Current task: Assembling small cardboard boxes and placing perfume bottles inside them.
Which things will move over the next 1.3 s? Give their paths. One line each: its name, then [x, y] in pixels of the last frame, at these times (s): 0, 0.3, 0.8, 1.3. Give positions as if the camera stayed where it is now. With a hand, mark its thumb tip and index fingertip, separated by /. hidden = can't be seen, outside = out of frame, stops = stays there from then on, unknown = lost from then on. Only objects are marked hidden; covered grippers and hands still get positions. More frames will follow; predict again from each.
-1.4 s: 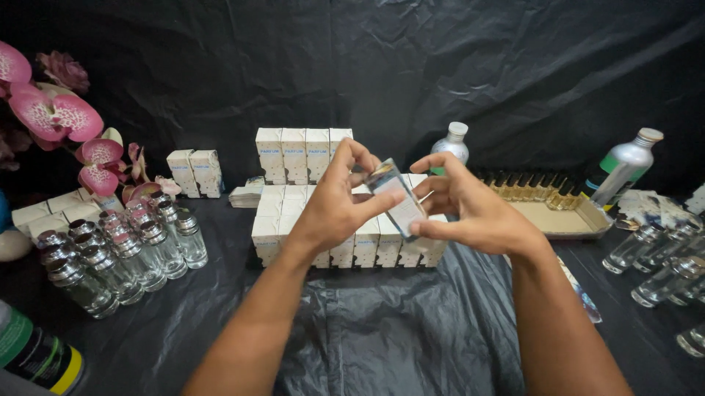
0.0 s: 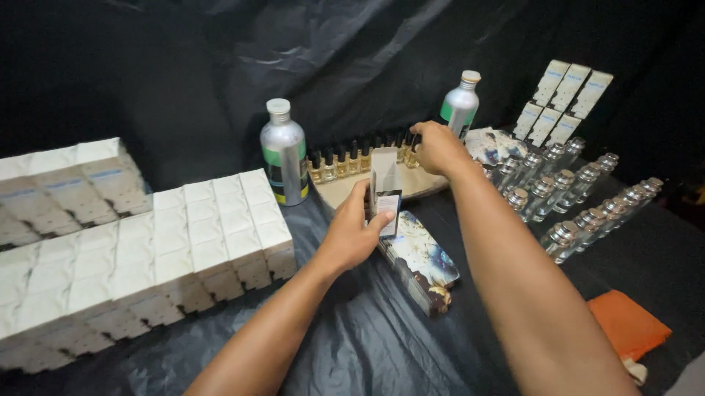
small printed cardboard perfume box: [384, 200] [386, 199] [371, 234] [230, 292]
small amber perfume bottle with black cap: [412, 154] [414, 151] [402, 122] [137, 263]
left hand: [392, 212]/[379, 183] [393, 206]/[379, 174] [380, 251]/[365, 214] [241, 306]/[220, 271]
right hand: [421, 148]/[411, 133] [422, 155]/[415, 142] [414, 109]/[412, 104] [204, 206]/[189, 188]

